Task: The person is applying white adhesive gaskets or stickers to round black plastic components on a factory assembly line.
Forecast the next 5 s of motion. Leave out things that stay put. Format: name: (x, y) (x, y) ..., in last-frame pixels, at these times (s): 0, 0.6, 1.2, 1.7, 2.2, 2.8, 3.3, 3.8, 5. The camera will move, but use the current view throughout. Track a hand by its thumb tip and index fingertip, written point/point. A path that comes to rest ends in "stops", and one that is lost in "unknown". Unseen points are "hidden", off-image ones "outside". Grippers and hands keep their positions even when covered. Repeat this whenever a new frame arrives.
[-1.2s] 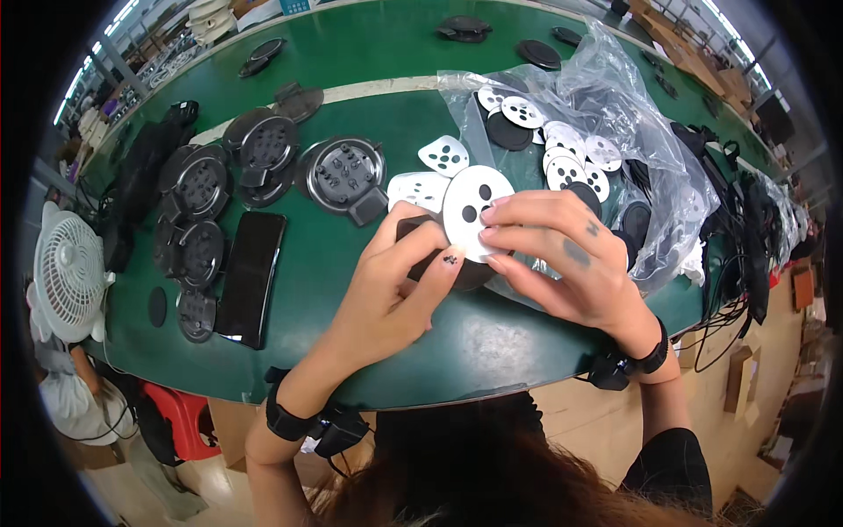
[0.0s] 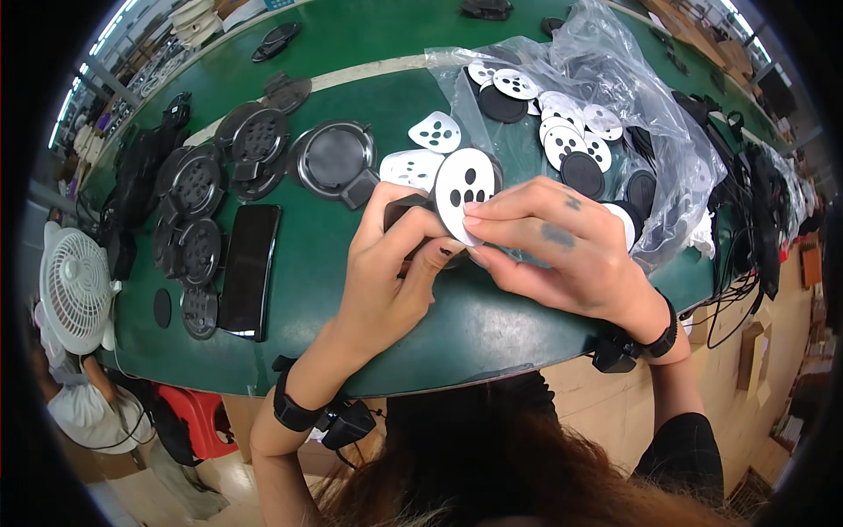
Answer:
round dark plastic component with tab: (448, 227) (441, 225) (501, 271) (534, 307) (493, 248) (459, 196) (465, 200) (460, 203) (329, 159)
black five-hole adhesive pad: (468, 196) (460, 193) (504, 205) (499, 210) (546, 160) (518, 175) (501, 193) (489, 194) hidden
white five-hole backing paper: (465, 194) (468, 186) (459, 197) (451, 207) stops
left hand: (452, 240)/(445, 243) (457, 240)/(448, 239) (449, 226)/(456, 249) (476, 246)/(503, 244) (429, 219)/(461, 218) (426, 222)/(414, 161) (459, 255)/(437, 195) (462, 256)/(439, 197) (360, 170)/(344, 136)
right hand: (488, 248)/(487, 224) (489, 241)/(496, 226) (538, 122)/(531, 79) (504, 296)/(490, 134) (581, 198)/(542, 113) (533, 182)/(526, 132) (515, 184)/(519, 168) (501, 196)/(511, 171) (520, 40)/(507, 67)

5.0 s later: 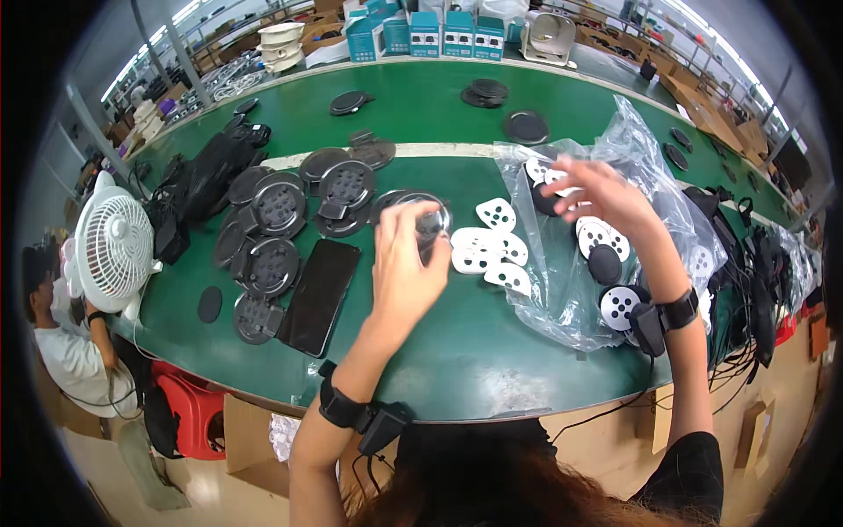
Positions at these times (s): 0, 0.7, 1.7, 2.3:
round dark plastic component with tab: (416, 221) (414, 224) (388, 211) (388, 211)
white-backed five-hole gasket: (602, 242) (595, 240) (528, 96) (445, 110)
stack of round dark plastic components: (485, 94) (485, 94) (516, 90) (418, 108)
left hand: (440, 236)/(432, 206) (405, 225)/(384, 181) (433, 257)/(424, 213) (414, 226)/(371, 180)
right hand: (573, 152)/(558, 169) (590, 251)/(595, 210) (527, 97)/(536, 98) (455, 117)/(448, 111)

